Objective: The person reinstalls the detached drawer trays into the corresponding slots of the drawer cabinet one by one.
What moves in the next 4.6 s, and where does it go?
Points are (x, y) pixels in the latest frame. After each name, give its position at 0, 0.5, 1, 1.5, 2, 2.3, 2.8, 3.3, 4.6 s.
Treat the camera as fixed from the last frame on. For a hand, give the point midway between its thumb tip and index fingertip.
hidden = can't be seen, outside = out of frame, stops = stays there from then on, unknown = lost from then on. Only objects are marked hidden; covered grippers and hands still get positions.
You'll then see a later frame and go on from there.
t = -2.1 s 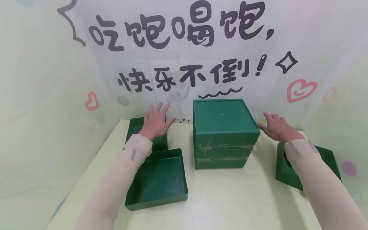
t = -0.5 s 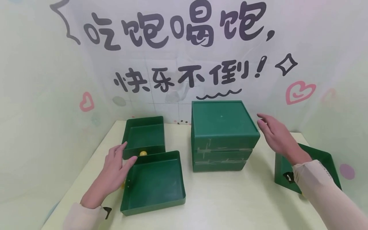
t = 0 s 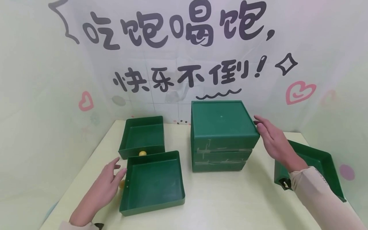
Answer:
green drawer cabinet: (223, 135) (223, 135) (223, 135) (225, 135) (228, 135) (231, 135) (233, 133) stops
green drawer tray with yellow knob: (153, 182) (153, 182) (154, 182) (154, 182) (156, 182) (157, 182) (158, 183) (163, 181) (179, 164)
left hand: (118, 162) (118, 180) (120, 184) (121, 184) (122, 183) (123, 183) (122, 184) (126, 183) (145, 167)
right hand: (250, 121) (246, 122) (243, 125) (248, 123) (254, 120) (256, 119) (260, 117) stops

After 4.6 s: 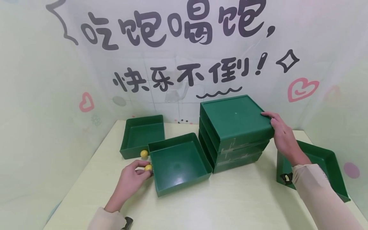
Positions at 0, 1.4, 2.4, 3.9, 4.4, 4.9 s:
green drawer tray with yellow knob: (179, 164) (183, 160) (187, 160) (195, 160) (197, 160) (199, 158)
left hand: (146, 167) (150, 163) (155, 162) (168, 165) (172, 164) (177, 163)

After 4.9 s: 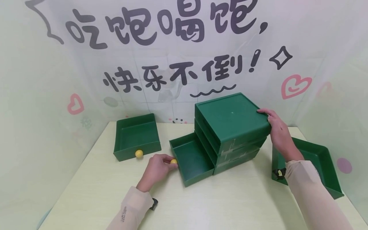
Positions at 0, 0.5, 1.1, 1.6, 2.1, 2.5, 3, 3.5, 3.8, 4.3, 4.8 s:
green drawer tray with yellow knob: (194, 158) (194, 158) (195, 158) (196, 158) (197, 157) (198, 157) (200, 156) (202, 155) (203, 155) stops
left hand: (171, 164) (173, 164) (173, 163) (174, 162) (177, 159) (181, 158) (185, 156) (189, 154) (191, 154) (193, 153) (196, 152)

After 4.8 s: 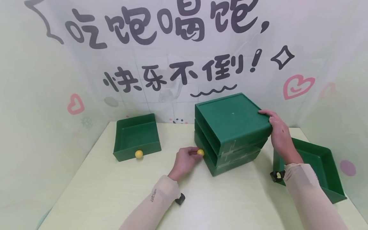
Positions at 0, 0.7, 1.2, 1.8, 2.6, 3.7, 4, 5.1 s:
left hand: (196, 152) (193, 150) (174, 146) (149, 147) (134, 158) (135, 156) (135, 156) (127, 156)

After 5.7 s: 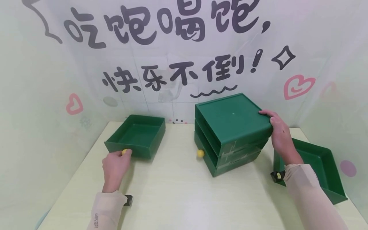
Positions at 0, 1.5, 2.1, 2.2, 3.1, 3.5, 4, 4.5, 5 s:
green drawer tray with yellow knob: (137, 136) (159, 138) (167, 144) (168, 145) (176, 153) (179, 155) (182, 155) (184, 153) (185, 152)
left hand: (122, 156) (133, 153) (138, 159) (138, 160) (144, 164) (146, 164) (149, 163) (152, 161) (153, 158)

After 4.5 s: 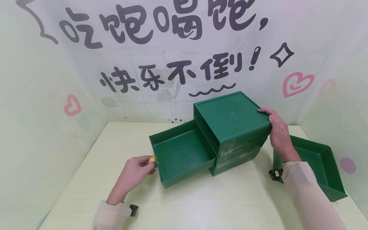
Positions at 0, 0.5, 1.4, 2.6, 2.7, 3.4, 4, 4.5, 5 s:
green drawer tray with yellow knob: (183, 153) (184, 152) (188, 151) (192, 149) (192, 149) (196, 148) (198, 147) (200, 145) (202, 144)
left hand: (151, 162) (152, 158) (158, 155) (167, 154) (168, 154) (175, 153) (181, 149) (186, 147) (190, 145)

